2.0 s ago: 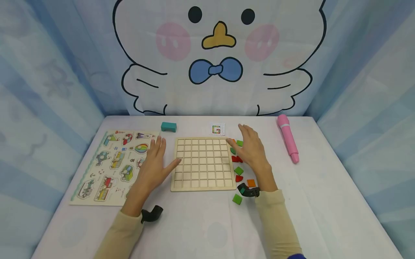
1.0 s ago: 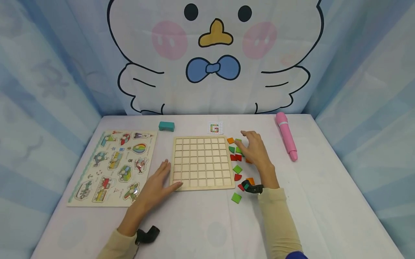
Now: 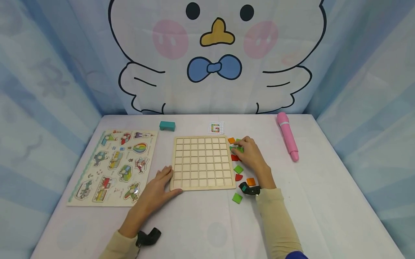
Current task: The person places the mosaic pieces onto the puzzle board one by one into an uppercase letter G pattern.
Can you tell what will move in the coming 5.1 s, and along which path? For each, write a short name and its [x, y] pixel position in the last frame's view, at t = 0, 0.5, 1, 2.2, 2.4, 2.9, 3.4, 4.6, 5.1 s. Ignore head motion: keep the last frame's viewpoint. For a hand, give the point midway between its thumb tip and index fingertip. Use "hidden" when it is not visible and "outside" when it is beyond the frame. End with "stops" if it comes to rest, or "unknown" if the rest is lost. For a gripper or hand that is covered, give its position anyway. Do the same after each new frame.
dark green quarter-circle tile: [232, 149] [233, 149] [234, 147] [219, 145] [215, 143] [204, 143] [193, 144] [187, 148] [187, 148]
right hand: [234, 147] [234, 149] [233, 145] [220, 143] [217, 141] [206, 141] [196, 142] [188, 145] [189, 146]

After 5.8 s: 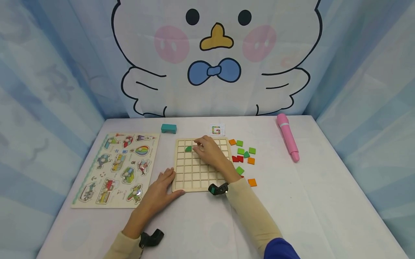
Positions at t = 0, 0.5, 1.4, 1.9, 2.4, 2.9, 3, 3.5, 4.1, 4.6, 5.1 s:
light green square tile: [240, 143] [240, 143] [240, 143] [240, 143] [240, 143] [240, 143] [240, 143] [240, 143] [238, 138] [231, 136] [222, 136]
right hand: [195, 144] [202, 143] [221, 135] [228, 136] [237, 139] [240, 141] [240, 142] [241, 142] [240, 138] [233, 136] [224, 136]

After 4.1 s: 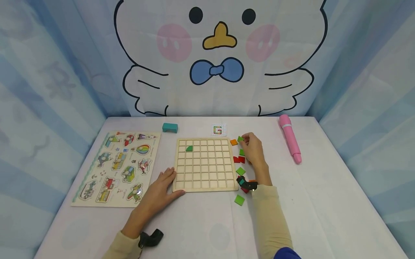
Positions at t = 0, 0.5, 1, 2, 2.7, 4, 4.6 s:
light green square tile: [240, 139] [232, 136] [224, 137] [204, 140] [196, 147] stops
right hand: [242, 139] [235, 137] [226, 137] [207, 139] [198, 145] [201, 144] [210, 144]

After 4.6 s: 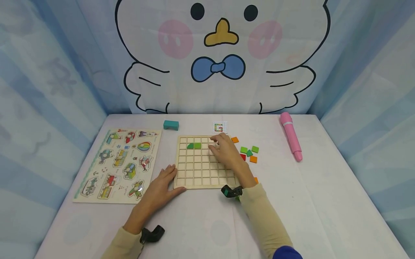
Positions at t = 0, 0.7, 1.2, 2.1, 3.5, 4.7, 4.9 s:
orange square tile: [235, 140] [235, 140] [235, 140] [236, 141] [221, 139] [205, 145] [204, 145]
right hand: [211, 142] [228, 136] [235, 137] [235, 141] [222, 139] [207, 144] [207, 144]

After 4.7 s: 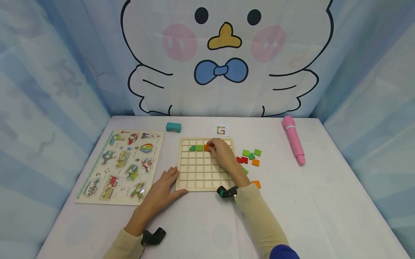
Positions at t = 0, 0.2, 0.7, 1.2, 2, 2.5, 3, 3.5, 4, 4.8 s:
right hand: [209, 146] [209, 146] [208, 146] [209, 146] [222, 139] [231, 141] [242, 141] [249, 147] [251, 154] [252, 155]

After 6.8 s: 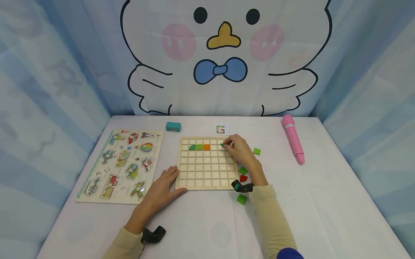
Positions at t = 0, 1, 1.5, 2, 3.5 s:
dark green quarter-circle tile: [223, 145] [213, 146] stops
right hand: [225, 145] [215, 145] [215, 147] [216, 145] [242, 144]

